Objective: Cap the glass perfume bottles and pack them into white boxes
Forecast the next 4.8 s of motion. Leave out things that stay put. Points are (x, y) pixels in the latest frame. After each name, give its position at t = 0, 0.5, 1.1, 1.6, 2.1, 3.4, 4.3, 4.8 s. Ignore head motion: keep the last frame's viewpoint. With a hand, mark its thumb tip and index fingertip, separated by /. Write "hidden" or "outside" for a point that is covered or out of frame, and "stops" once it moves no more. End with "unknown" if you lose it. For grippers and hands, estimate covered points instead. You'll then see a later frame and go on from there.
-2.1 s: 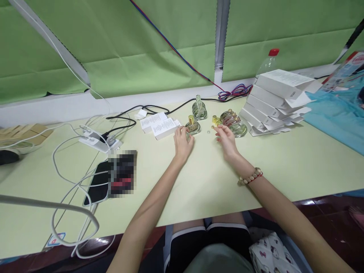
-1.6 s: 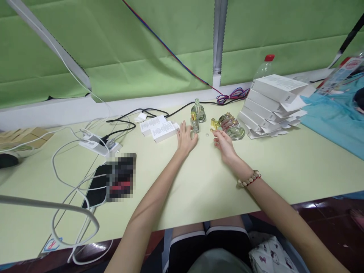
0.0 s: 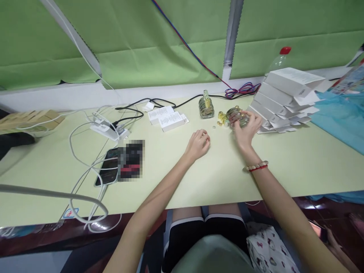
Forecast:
clear glass perfume bottle with silver neck: (241, 120) (242, 129) (210, 140) (208, 143) (207, 145) (204, 148) stops
small silver spray nozzle: (214, 127) (214, 127) (214, 127) hidden hidden (207, 140) stops
left hand: (206, 141)/(209, 142) (212, 145)/(213, 147) (213, 141)/(211, 134) (194, 130)/(202, 142) (201, 132)/(212, 137) (207, 134)/(208, 142) (206, 132)/(210, 141) (205, 132)/(206, 142)
right hand: (239, 122)/(242, 114) (244, 125)/(247, 116) (218, 130)/(217, 126) (214, 138)/(210, 128) (213, 138)/(208, 137) (207, 141)/(205, 138) (204, 143)/(203, 139) (206, 138)/(202, 140)

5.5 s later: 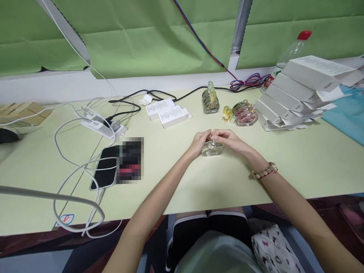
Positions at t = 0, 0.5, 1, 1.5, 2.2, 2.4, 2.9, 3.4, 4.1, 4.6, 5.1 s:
silver perfume cap: hidden hidden hidden hidden hidden hidden (230, 125) (230, 126) (219, 128) (219, 131) (223, 129)
left hand: (212, 130)/(209, 141) (212, 130)/(212, 142) (211, 130)/(209, 144) (211, 129)/(206, 143) (212, 130)/(212, 143) (212, 130)/(215, 142) (216, 140)/(218, 139) (216, 140)/(218, 140) (217, 139)/(219, 139) (218, 143)/(219, 141) (218, 147)/(218, 140)
right hand: (213, 139)/(213, 141) (215, 139)/(216, 142) (213, 139)/(215, 142) (211, 139)/(209, 142) (227, 128)/(227, 118) (227, 129)/(226, 120) (228, 128)/(225, 121) (229, 129)/(225, 123) (221, 124)/(217, 122) (224, 125)/(218, 124) (228, 124)/(220, 125)

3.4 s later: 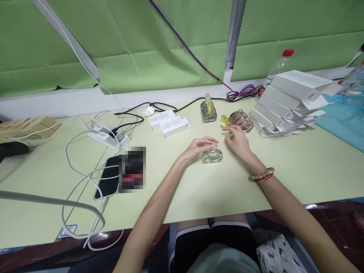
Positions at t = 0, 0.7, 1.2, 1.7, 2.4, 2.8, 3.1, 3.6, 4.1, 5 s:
silver perfume cap: (228, 133) (217, 136) (217, 139) (220, 137) (221, 136) stops
small silver spray nozzle: (214, 147) (214, 147) (213, 147) (213, 147) (213, 148) (191, 153) (189, 152) (187, 149) (198, 146) (214, 140)
left hand: (215, 147)/(216, 147) (215, 147)/(218, 146) (216, 150)/(218, 149) (216, 154)/(217, 148) (214, 151)/(215, 147) (199, 141)/(203, 137) (190, 156)/(195, 149) (190, 162)/(191, 153) (200, 149)/(199, 146) (214, 144)/(215, 139)
right hand: (227, 136)/(223, 130) (219, 132)/(216, 131) (221, 133)/(216, 133) (225, 132)/(218, 133) (226, 130)/(218, 132) (226, 129)/(220, 131) (225, 130)/(220, 130) stops

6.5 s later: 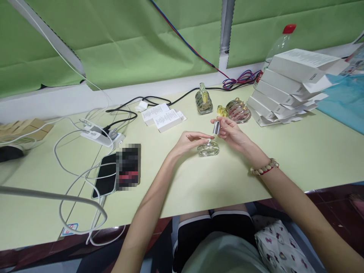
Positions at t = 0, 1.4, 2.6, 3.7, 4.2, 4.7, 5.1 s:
clear glass perfume bottle with silver neck: (208, 149) (209, 148) (201, 131) (192, 117) (196, 110) (200, 110) (202, 110)
pink glass perfume bottle: (241, 114) (241, 114) (241, 114) (241, 114) (241, 114) (234, 111) (235, 111)
silver perfume cap: (217, 127) (208, 141) (201, 121) (192, 108) (197, 100) (200, 100) (202, 100)
left hand: (209, 141)/(212, 138) (212, 156)/(215, 145) (201, 137)/(195, 129) (194, 123)/(192, 115) (199, 116)/(190, 103) (201, 116)/(191, 102) (201, 135)/(204, 125)
right hand: (220, 120)/(214, 122) (207, 136)/(203, 134) (212, 124)/(216, 123) (210, 124)/(211, 126) (206, 128)/(207, 129) (225, 119)/(227, 109) (230, 115)/(237, 104)

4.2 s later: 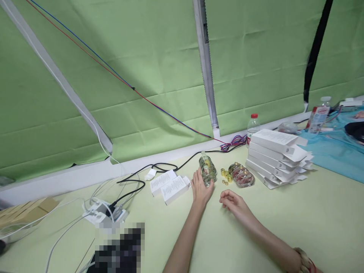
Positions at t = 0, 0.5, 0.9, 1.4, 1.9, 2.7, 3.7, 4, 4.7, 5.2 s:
pink glass perfume bottle: (245, 179) (243, 179) (244, 178) (230, 199) (230, 206) (221, 214) (219, 222) stops
small gold spray nozzle: hidden hidden hidden hidden hidden (226, 184) (228, 191) (225, 195) (221, 198) (219, 206)
left hand: (210, 180)/(200, 168) (212, 180)/(201, 167) (216, 206)/(217, 193) (232, 224)/(225, 201) (227, 218)/(223, 201) (206, 203)/(211, 202) (210, 205)/(216, 206) stops
right hand: (220, 198)/(222, 199) (237, 184)/(236, 174) (240, 180)/(244, 168) (224, 195)/(223, 195) (227, 214)/(221, 197) (220, 224)/(217, 206) (232, 196)/(227, 192) (227, 198)/(225, 194) (222, 196)/(221, 193) (222, 207)/(216, 192)

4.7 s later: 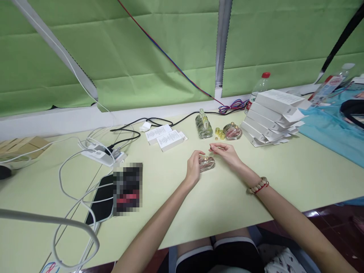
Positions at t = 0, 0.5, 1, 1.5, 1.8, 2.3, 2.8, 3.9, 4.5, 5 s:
small gold spray nozzle: (210, 147) (208, 152) (206, 154) stops
right hand: (211, 147)/(209, 145) (210, 153)/(206, 144) (209, 156)/(204, 147) (208, 157)/(206, 152) (206, 159)/(204, 154) (207, 158)/(204, 151) (208, 159)/(206, 149) (208, 158)/(206, 150) (209, 159)/(207, 151) (208, 159)/(206, 154)

